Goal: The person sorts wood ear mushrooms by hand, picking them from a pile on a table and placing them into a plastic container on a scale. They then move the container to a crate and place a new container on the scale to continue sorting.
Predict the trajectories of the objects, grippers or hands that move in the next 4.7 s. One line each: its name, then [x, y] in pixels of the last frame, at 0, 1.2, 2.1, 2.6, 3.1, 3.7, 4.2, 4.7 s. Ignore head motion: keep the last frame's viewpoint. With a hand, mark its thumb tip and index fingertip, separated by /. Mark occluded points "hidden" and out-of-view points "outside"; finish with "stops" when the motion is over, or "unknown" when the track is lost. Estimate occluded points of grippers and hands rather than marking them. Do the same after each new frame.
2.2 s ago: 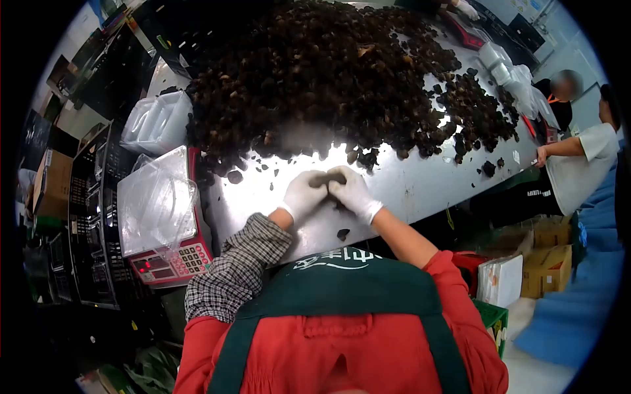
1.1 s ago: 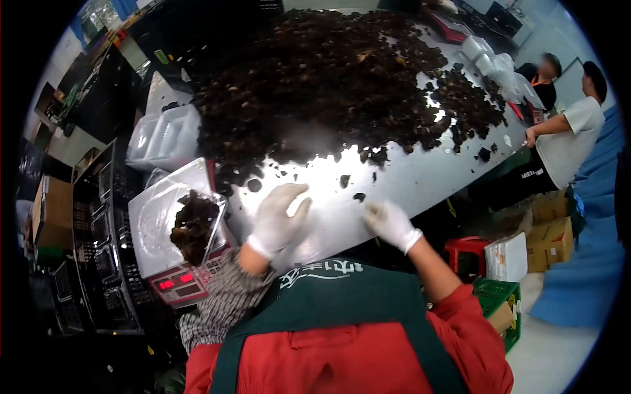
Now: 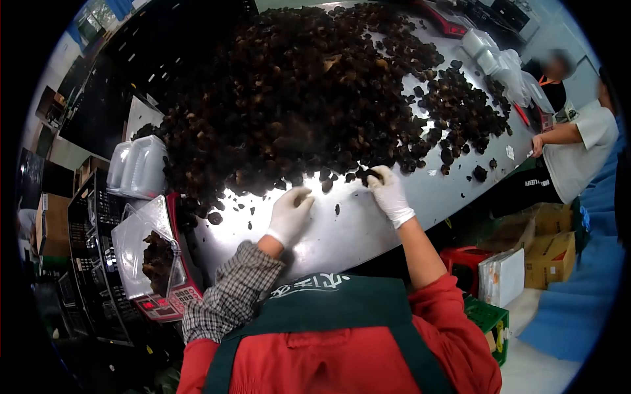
left hand: [312, 200]/[309, 193] [140, 257]/[134, 253] [250, 236]/[239, 220] [215, 207]/[216, 205] [236, 199]/[233, 192] [259, 249]/[254, 241] [250, 223]/[245, 218] [277, 220]/[267, 201]
right hand: [367, 178]/[368, 174] [293, 242]/[289, 218] [319, 229]/[321, 204] [322, 226]/[325, 206] [288, 225]/[286, 208] [259, 206]/[262, 201] [259, 124]/[264, 118] [276, 207]/[262, 198]

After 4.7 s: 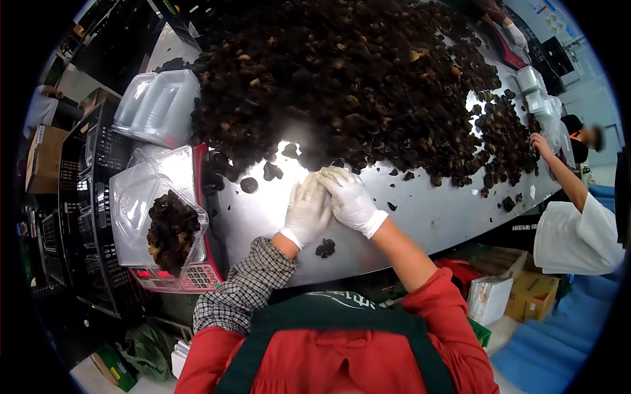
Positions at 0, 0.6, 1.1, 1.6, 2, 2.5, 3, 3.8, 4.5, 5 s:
small mushroom scraps: [325, 248] [377, 238] [372, 240] [372, 240] hidden hidden hidden hidden hidden hidden
left hand: [327, 203]/[322, 180] [378, 241]/[381, 214] [287, 235]/[285, 214] [301, 241]/[296, 219] [300, 239]/[297, 218] [299, 237]/[297, 218] [298, 237]/[297, 218] [355, 122]/[346, 90] [340, 236]/[341, 218] [350, 139]/[334, 112]
right hand: [335, 190]/[322, 177] [386, 239]/[389, 215] [319, 242]/[331, 215] [320, 226]/[344, 198] [388, 226]/[413, 204] [469, 232]/[488, 231] [483, 240]/[499, 241] [495, 248]/[500, 243] [364, 218]/[360, 198] [369, 121]/[381, 94]

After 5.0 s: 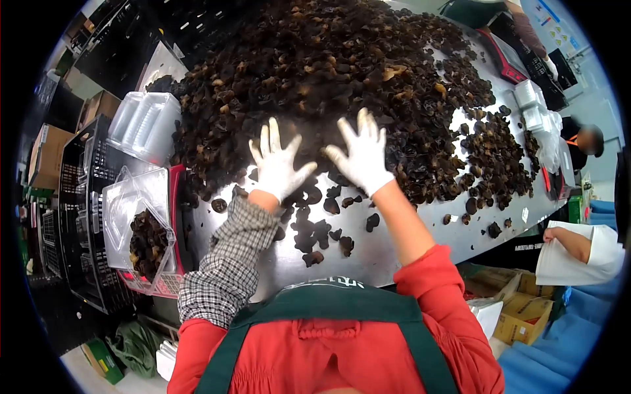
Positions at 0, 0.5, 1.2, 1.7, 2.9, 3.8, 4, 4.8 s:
gathered bunch of wood ear mushrooms: [315, 234] [313, 235] [297, 264] [290, 268] [294, 271] [294, 271] [294, 273] [303, 272]
left hand: [311, 166]/[296, 138] [290, 246]/[277, 214] [279, 246]/[251, 215] [268, 271]/[244, 240] [281, 231]/[281, 220] [264, 298]/[231, 262] [287, 297]/[258, 265] [296, 293]/[273, 258]
right hand: [331, 148]/[345, 119] [355, 227]/[356, 206] [283, 213]/[280, 187] [330, 253]/[327, 242] [288, 241]/[288, 235] [368, 284]/[367, 265] [327, 284]/[320, 266] [304, 244]/[309, 222]

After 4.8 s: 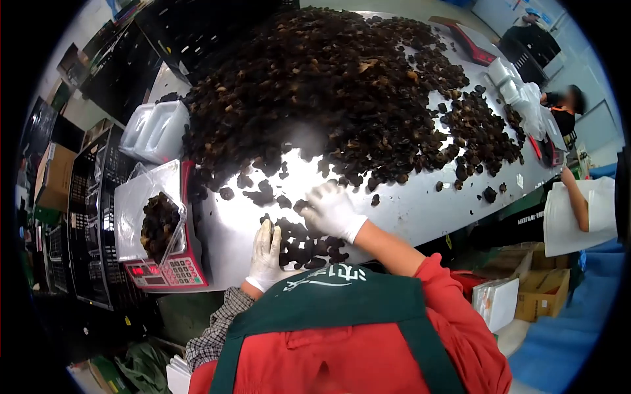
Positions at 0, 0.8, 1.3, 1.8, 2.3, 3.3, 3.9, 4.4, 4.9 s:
right hand: [306, 214]/[308, 195] [365, 178]/[363, 176] [371, 210]/[371, 203] [338, 186]/[341, 185] [335, 187]/[335, 185] [337, 187]/[335, 184] [331, 192]/[334, 188] [345, 181]/[344, 174] [447, 236]/[450, 233]

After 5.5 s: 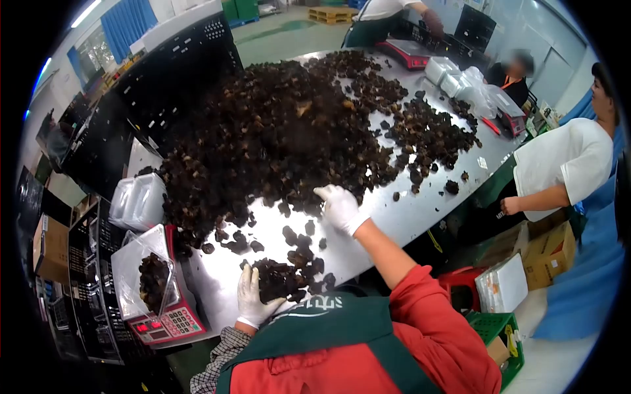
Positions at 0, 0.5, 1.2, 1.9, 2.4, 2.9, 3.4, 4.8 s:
right hand: [327, 202]/[317, 193] [322, 205]/[321, 204] [314, 212]/[315, 210] [328, 250]/[326, 243] [334, 273]/[330, 250] [325, 257]/[328, 236] [299, 257]/[300, 223] [373, 227]/[375, 225]

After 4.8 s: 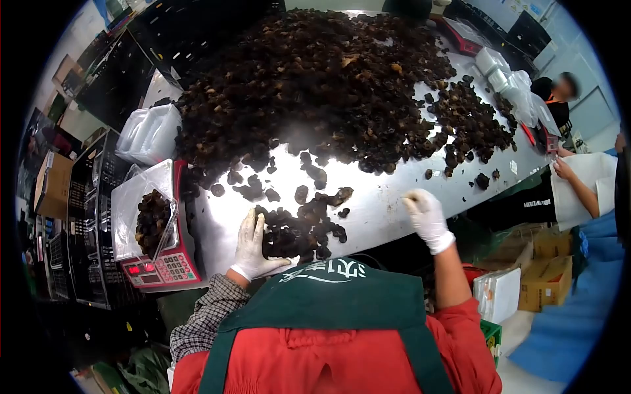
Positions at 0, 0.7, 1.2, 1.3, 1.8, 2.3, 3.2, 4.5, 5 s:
gathered bunch of wood ear mushrooms: [296, 233] [296, 233] [296, 233] [296, 233] [299, 230] [298, 229] [309, 198] [273, 206] hidden
right hand: [405, 201]/[407, 200] [336, 221]/[334, 206] [332, 211]/[334, 206] [332, 209]/[334, 206] [330, 206]/[336, 176] [317, 231]/[311, 197] [314, 190]/[311, 179] [279, 190]/[280, 178] [239, 213]/[227, 212]

